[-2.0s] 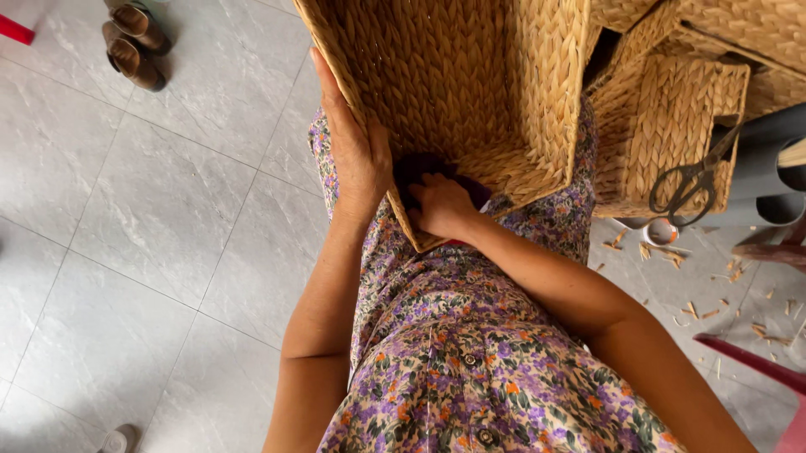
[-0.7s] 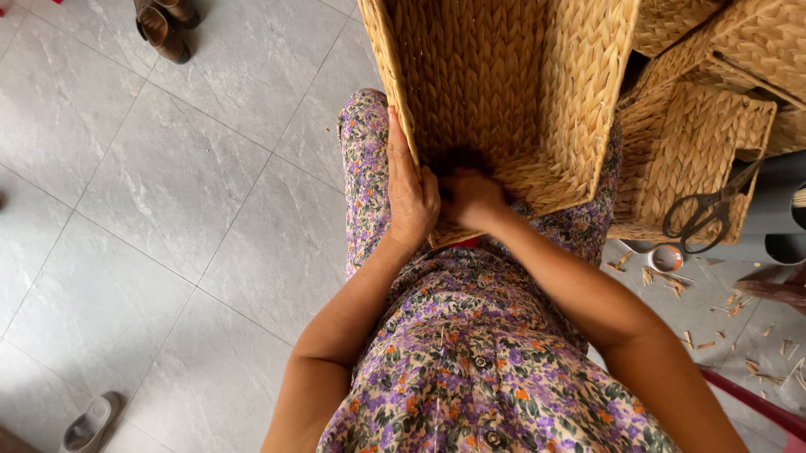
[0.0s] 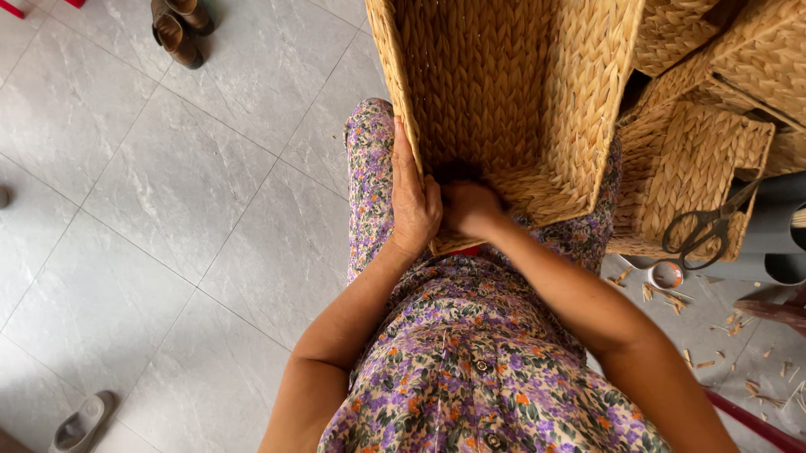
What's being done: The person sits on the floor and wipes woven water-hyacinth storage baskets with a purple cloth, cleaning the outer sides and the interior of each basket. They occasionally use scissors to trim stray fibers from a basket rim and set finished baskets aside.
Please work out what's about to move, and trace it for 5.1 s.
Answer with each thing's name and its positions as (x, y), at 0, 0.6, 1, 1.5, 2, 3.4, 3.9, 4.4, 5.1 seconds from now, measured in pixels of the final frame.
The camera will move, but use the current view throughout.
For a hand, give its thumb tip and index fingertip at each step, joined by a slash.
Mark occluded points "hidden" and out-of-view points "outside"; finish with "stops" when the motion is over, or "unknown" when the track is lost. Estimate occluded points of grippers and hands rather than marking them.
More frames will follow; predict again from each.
woven rectangular basket: (501, 103) (507, 98) (499, 103) (502, 94) (496, 122) (506, 147) (491, 164) stops
purple cloth: (461, 179) (501, 163) (470, 172) (506, 148) (518, 174) (440, 182) (438, 192) (554, 176) (503, 182)
left hand: (419, 181)/(398, 122) (424, 179)/(403, 121) (429, 192)/(401, 142) (422, 178)/(412, 124) (388, 118)/(444, 63) (340, 117)/(365, 78) (328, 115)/(351, 79) (333, 116)/(355, 80) (329, 119)/(347, 81)
right hand: (444, 206)/(449, 195) (490, 196)/(493, 179) (478, 199)/(485, 180) (511, 166)/(519, 152) (524, 174)/(517, 164) (434, 217)/(446, 202) (405, 235)/(417, 228) (530, 199)/(554, 200) (492, 207)/(512, 204)

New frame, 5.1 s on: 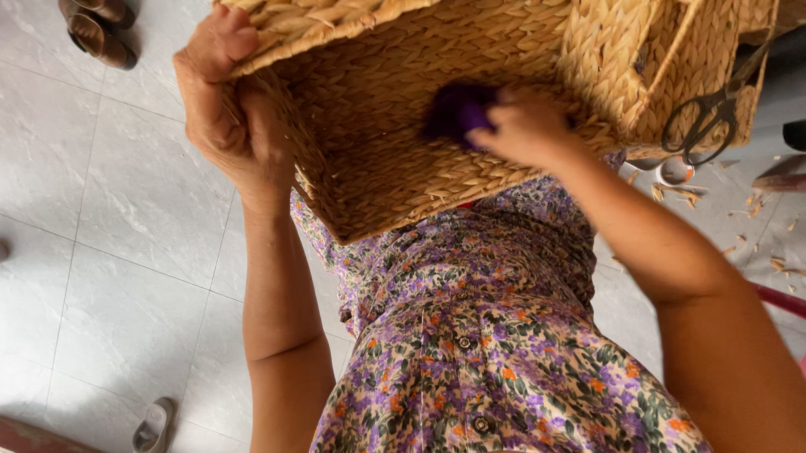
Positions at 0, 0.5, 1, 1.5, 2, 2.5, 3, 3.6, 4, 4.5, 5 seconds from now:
woven rectangular basket: (447, 94) (411, 99) (410, 98) (408, 100) (391, 107) (392, 105) (395, 103) (405, 106) stops
purple cloth: (463, 113) (524, 99) (543, 101) stops
dark metal scissors: (712, 111) (712, 111) (712, 111) (712, 111) (696, 114) (706, 120) (633, 177) (625, 151) stops
left hand: (248, 91)/(247, 40) (222, 102)/(217, 46) (217, 112)/(214, 61) (215, 115)/(208, 67) (192, 112)/(186, 71) (194, 108)/(185, 64) (206, 105)/(196, 56) (223, 112)/(213, 64) (230, 106)/(220, 61) stops
right hand: (471, 140)/(494, 131) (539, 115)/(552, 79) (589, 56)/(575, 52) (571, 70)/(558, 66) (717, 117)/(728, 107) (703, 124)/(727, 106) (673, 189)/(610, 170) (627, 151)/(605, 144) (619, 159)/(608, 146) (634, 154)/(614, 150) (618, 154)/(609, 148)

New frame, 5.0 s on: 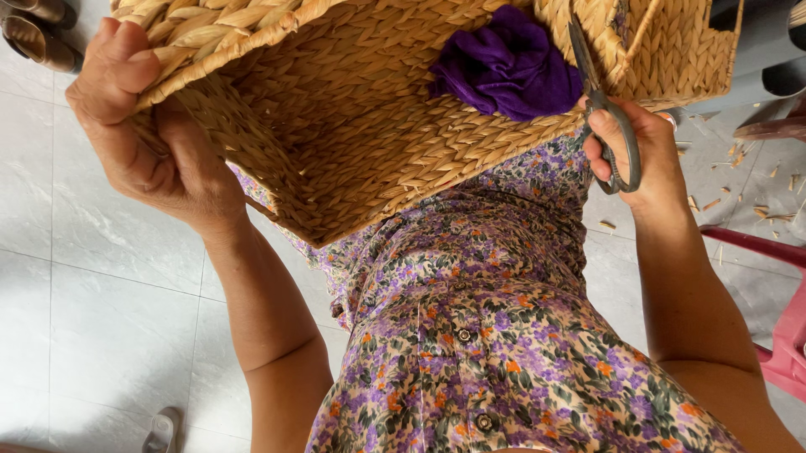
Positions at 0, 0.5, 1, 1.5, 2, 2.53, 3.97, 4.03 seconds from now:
woven rectangular basket: (365, 91) (368, 90) (367, 90) (367, 91) (364, 93) (368, 94) (318, 93) (318, 93)
dark metal scissors: (601, 111) (599, 120) (596, 132) (608, 119) (596, 122) (601, 119) (634, 48) (632, 49)
left hand: (173, 108)/(151, 61) (167, 105)/(144, 64) (169, 106)/(148, 65) (165, 112)/(141, 69) (162, 118)/(131, 46) (156, 72)/(133, 10) outside/(532, 6) outside/(532, 7)
right hand: (595, 114)/(585, 109) (594, 126)/(585, 119) (603, 127)/(579, 131) (619, 112)/(591, 120) (586, 129)/(578, 120) (599, 122)/(585, 110) (614, 22)/outside (611, 21)/outside

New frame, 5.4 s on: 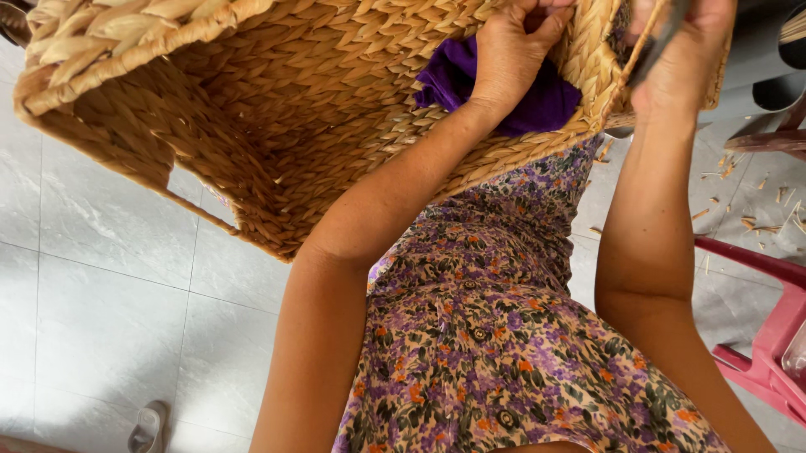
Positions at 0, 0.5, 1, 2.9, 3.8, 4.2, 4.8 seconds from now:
woven rectangular basket: (330, 98) (332, 102) (334, 101) (336, 101) (340, 104) (346, 107) (338, 109)
dark metal scissors: (657, 42) (632, 28) (639, 30) (634, 32) (642, 37) (647, 40) (647, 102)
left hand: (565, 12)/outside (570, 20)/(573, 0) (573, 19)/(574, 0) (571, 23)/(563, 14) (579, 104)/(564, 22) (583, 110)/(582, 18) (571, 105)/(575, 16)
right hand: (650, 1)/outside outside outside outside outside outside (637, 100)/(629, 61)

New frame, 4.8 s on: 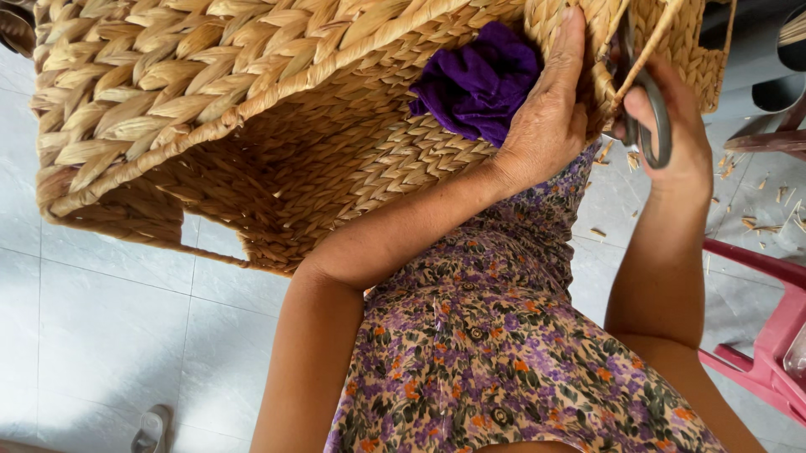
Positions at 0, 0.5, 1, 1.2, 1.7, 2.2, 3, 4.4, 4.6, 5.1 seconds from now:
woven rectangular basket: (334, 111) (326, 105) (323, 108) (316, 110) (308, 113) (319, 109) (350, 90) (473, 14) stops
purple cloth: (476, 83) (476, 83) (476, 83) (476, 83) (476, 83) (476, 83) (476, 83) (488, 83) (522, 67) (422, 100)
dark metal scissors: (642, 98) (631, 106) (621, 123) (615, 123) (621, 108) (648, 55) hidden (678, 64) stops
left hand: (566, 102)/(568, 13) (561, 98)/(557, 3) (550, 104)/(553, 11) (541, 105)/(545, 13) (527, 113)/(527, 23) (554, 107)/(550, 17) (530, 160)/(551, 111) (320, 112)/(322, 81) (331, 118)/(335, 84) (324, 123)/(327, 91)
right hand: (632, 96)/(624, 58) (612, 98)/(599, 74) (599, 112)/(591, 86) (593, 112)/(579, 96) (610, 113)/(605, 84) (627, 83)/(678, 38) (634, 47)/(632, 37) (519, 81)/(532, 81) (525, 70)/(540, 64) (459, 105)/(453, 88)

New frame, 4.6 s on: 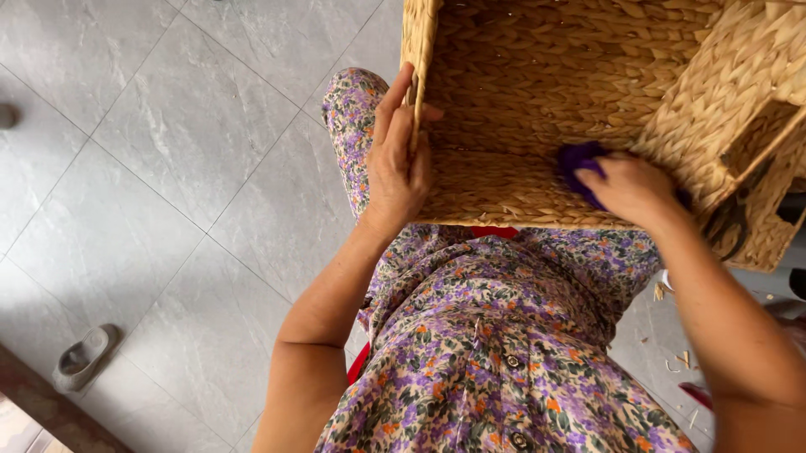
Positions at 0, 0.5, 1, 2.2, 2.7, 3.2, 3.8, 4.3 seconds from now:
woven rectangular basket: (579, 107) (573, 104) (546, 126) (533, 140) (544, 137) (550, 140) stops
purple cloth: (589, 170) (493, 160) (421, 177) (548, 80) (474, 74) (612, 103) (506, 115) (514, 136)
left hand: (411, 139)/(431, 113) (402, 141)/(421, 116) (382, 144)/(402, 120) (370, 157)/(373, 107) (373, 152)/(371, 110) (387, 151)/(401, 123) (387, 144)/(397, 115) (386, 143)/(395, 113)
right hand: (580, 175)/(593, 176) (512, 179)/(512, 163) (419, 200)/(421, 180) (570, 88)/(566, 77) (423, 85)/(409, 49) (603, 95)/(623, 54) (512, 163)/(496, 131) (465, 164)/(456, 142)

